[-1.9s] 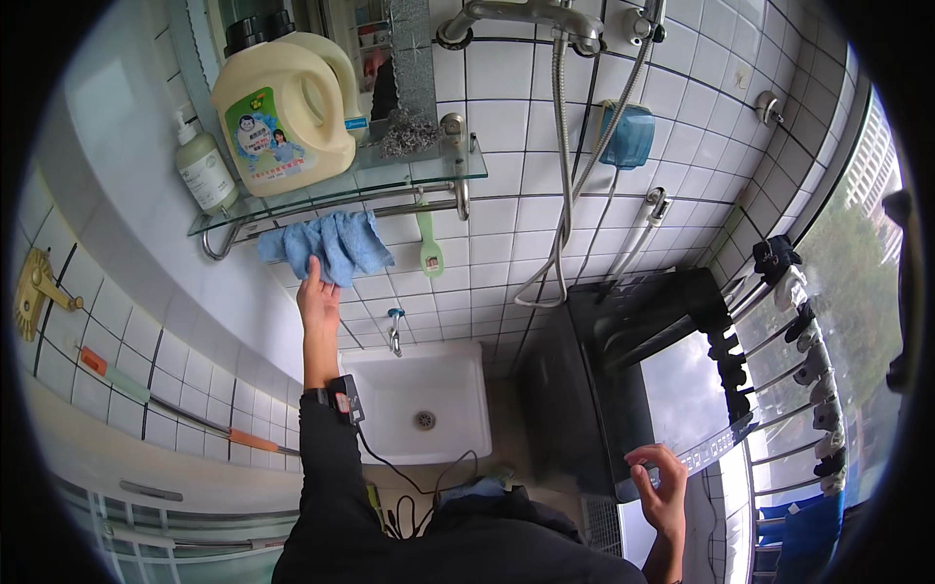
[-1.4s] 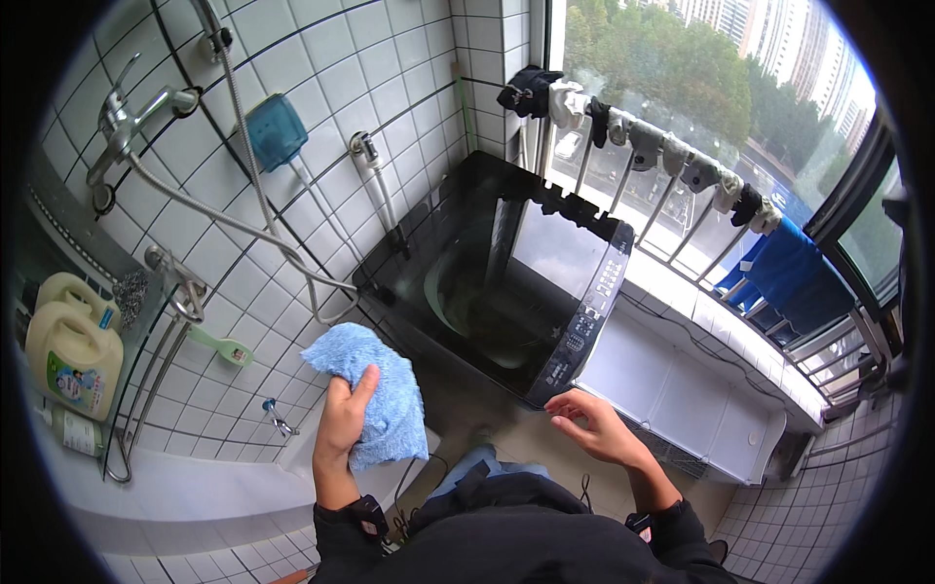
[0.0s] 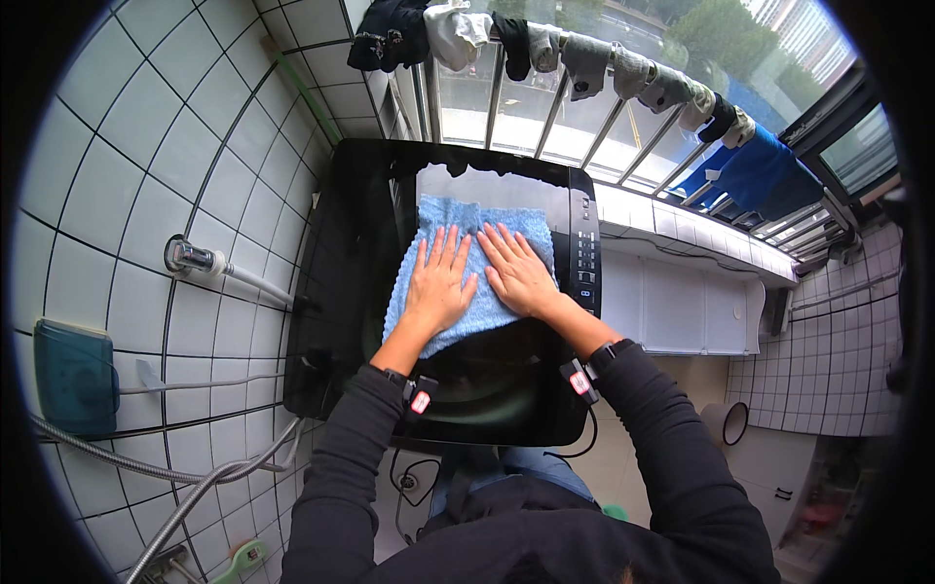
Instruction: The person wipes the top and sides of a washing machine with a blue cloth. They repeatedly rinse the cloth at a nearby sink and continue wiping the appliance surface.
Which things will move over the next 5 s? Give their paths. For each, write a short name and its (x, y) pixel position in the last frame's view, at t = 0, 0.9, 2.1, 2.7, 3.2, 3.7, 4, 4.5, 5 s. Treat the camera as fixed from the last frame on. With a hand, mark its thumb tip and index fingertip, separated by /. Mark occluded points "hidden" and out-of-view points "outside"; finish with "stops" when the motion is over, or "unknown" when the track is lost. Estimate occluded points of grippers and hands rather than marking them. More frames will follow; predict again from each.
blue cloth: (470, 270) (469, 385) (342, 198) (548, 197) (546, 320) (353, 338) (475, 372) (365, 335) (365, 289)
left hand: (473, 276)/(466, 237) (469, 423)/(458, 380) (380, 180)/(359, 158) (572, 225)/(586, 200) (548, 381)/(584, 353) (367, 355)/(358, 318) (516, 413)/(521, 383) (407, 318)/(391, 288) (396, 282)/(381, 252)
right hand: (488, 270)/(482, 234) (482, 423)/(476, 384) (466, 401)/(466, 355) (461, 399)/(463, 360) (623, 376)/(635, 356) (626, 366)/(625, 356) (558, 369)/(554, 354) (492, 411)/(494, 382) (524, 406)/(520, 391)

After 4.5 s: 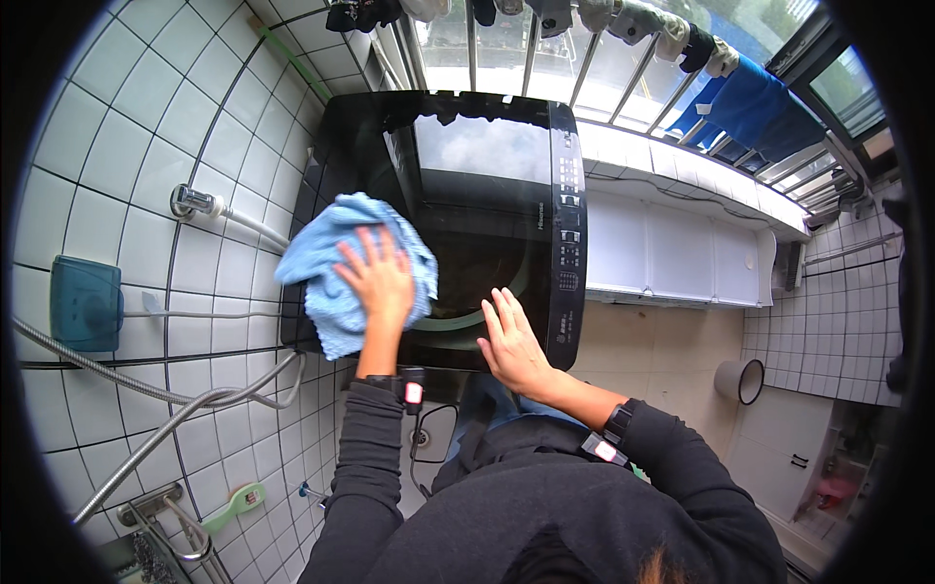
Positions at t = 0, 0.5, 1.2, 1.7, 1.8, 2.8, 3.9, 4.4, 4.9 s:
blue cloth: (358, 272) (357, 228) (431, 268) (404, 182) (404, 180) (453, 292) (387, 468) (380, 453) (375, 454)
chrome tap handle: (326, 501) (326, 501) (326, 501) (326, 501) (326, 501) (326, 501) (341, 470) (349, 474) (349, 474)
left hand: (399, 254)/(383, 227) (388, 221)/(373, 194) (439, 288)/(426, 248) (408, 180)/(400, 149) (407, 177)/(399, 147) (464, 310)/(450, 283) (375, 472)/(363, 468) (376, 457)/(376, 455) (368, 466)/(365, 453)
right hand: (483, 341)/(483, 309) (513, 334)/(507, 316) (443, 282)/(437, 240) unknown

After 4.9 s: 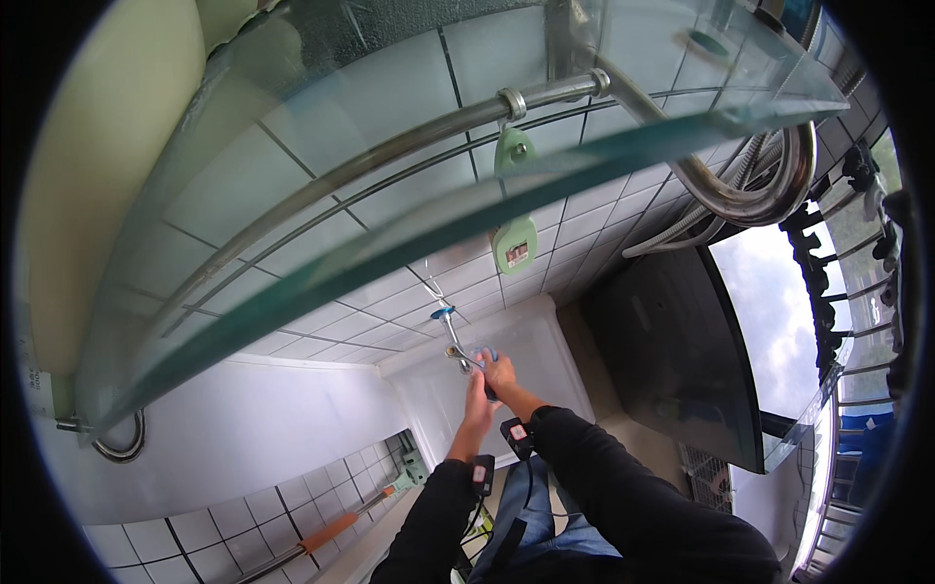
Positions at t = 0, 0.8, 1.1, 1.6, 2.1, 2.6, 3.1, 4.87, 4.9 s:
blue cloth: (485, 365) (475, 370) (484, 366) (510, 404) (537, 441) (526, 401) hidden (584, 417) (585, 415)
left hand: (473, 367)/(477, 355) (469, 354)/(473, 353) (458, 369)/(475, 359) (500, 378)/(512, 375) (568, 411)/(574, 407) (530, 336)/(538, 359) (490, 363)/(505, 369) (562, 403)/(564, 363) (562, 401)/(564, 361)
right hand: (479, 352)/(486, 356) (482, 364)/(474, 346) (477, 377)/(474, 355) (517, 380)/(509, 387) (511, 446)/(509, 432) (502, 418)/(514, 415) (515, 418)/(524, 410) (608, 408)/(606, 390) (612, 406)/(610, 388)

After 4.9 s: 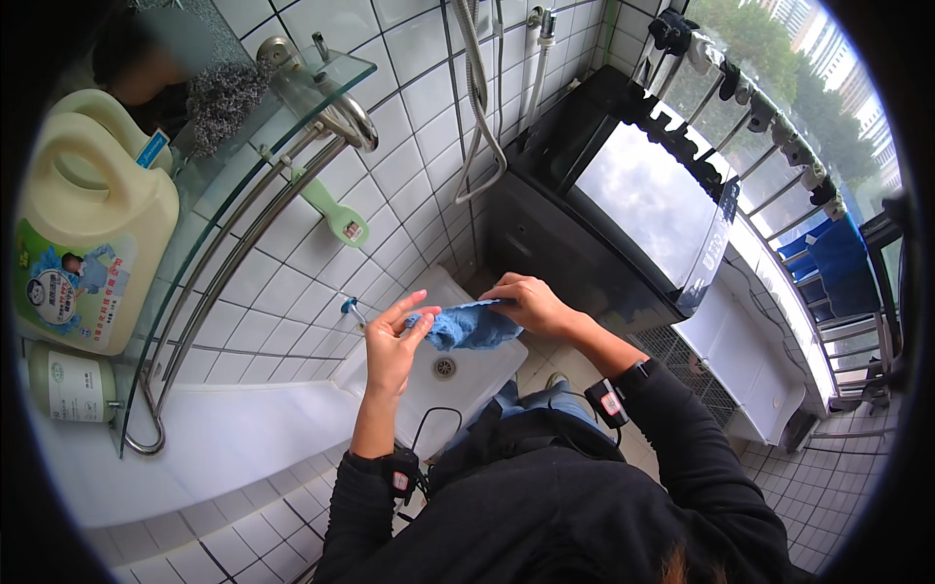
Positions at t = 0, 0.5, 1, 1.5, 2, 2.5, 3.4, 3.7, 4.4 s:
blue cloth: (466, 327) (482, 301) (514, 310) (637, 173) (605, 213) (605, 210) (558, 173) (537, 184) (592, 164)
left hand: (431, 318)/(423, 291) (453, 365)/(443, 336) (465, 274)/(467, 286) (585, 230)/(602, 209) (605, 215)/(598, 183) (625, 238)/(630, 207) (565, 186)/(565, 158) (563, 195)/(548, 167) (621, 193)/(610, 173)
right hand: (492, 315)/(484, 303) (527, 314)/(518, 310) (570, 281)/(560, 270) (674, 249)/(665, 224) (610, 214)/(618, 190) (660, 215)/(661, 192) (684, 259)/(679, 247) (674, 280)/(667, 271) (618, 289)/(613, 279)

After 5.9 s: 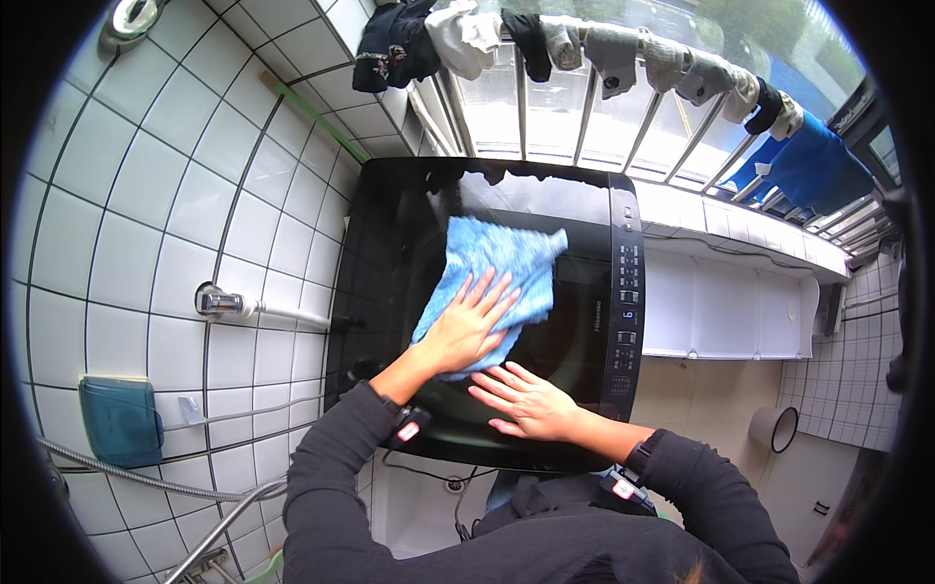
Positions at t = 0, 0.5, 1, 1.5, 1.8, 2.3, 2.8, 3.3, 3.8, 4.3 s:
blue cloth: (489, 289) (464, 184) (468, 260) (535, 186) (593, 223) (543, 417) (559, 266) (420, 391) (493, 407) (431, 281)
left hand: (500, 332)/(514, 291) (487, 174)/(467, 149) (469, 283)/(477, 242) (563, 176)/(556, 148) (613, 241)/(636, 219) (528, 474)/(566, 464) (591, 285)/(601, 252) (432, 407)/(430, 373) (529, 440)/(517, 406) (476, 282)/(457, 251)
right hand: (492, 425)/(473, 388) (487, 424)/(470, 390) (483, 425)/(466, 390) (481, 425)/(467, 391) (479, 425)/(463, 390) (592, 426)/(591, 403) (684, 369)/(682, 355) (559, 402)/(547, 385) (530, 383)/(513, 350) (533, 377)/(525, 344)

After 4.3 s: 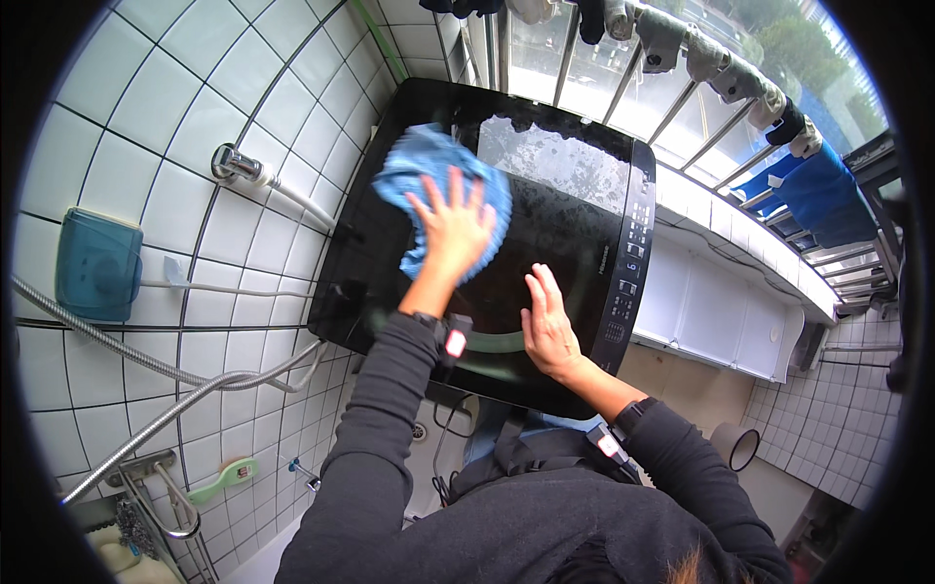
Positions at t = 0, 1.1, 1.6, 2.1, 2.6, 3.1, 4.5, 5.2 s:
blue cloth: (444, 201) (510, 234) (505, 313) (506, 314) (525, 210) (541, 156) (450, 207) (435, 133)
left hand: (488, 212)/(475, 179) (523, 254)/(539, 223) (531, 371)/(551, 341) (503, 319)/(492, 277) (525, 208)/(525, 170) (545, 139)/(542, 112) (438, 206)/(423, 170) (433, 119)/(427, 93)
right hand: (528, 313)/(528, 275) (515, 327)/(510, 299) (564, 322)/(556, 319) (515, 326)/(520, 286) (534, 209)/(550, 174) (554, 142)/(570, 121) (449, 202)/(449, 168) (444, 117)/(455, 93)

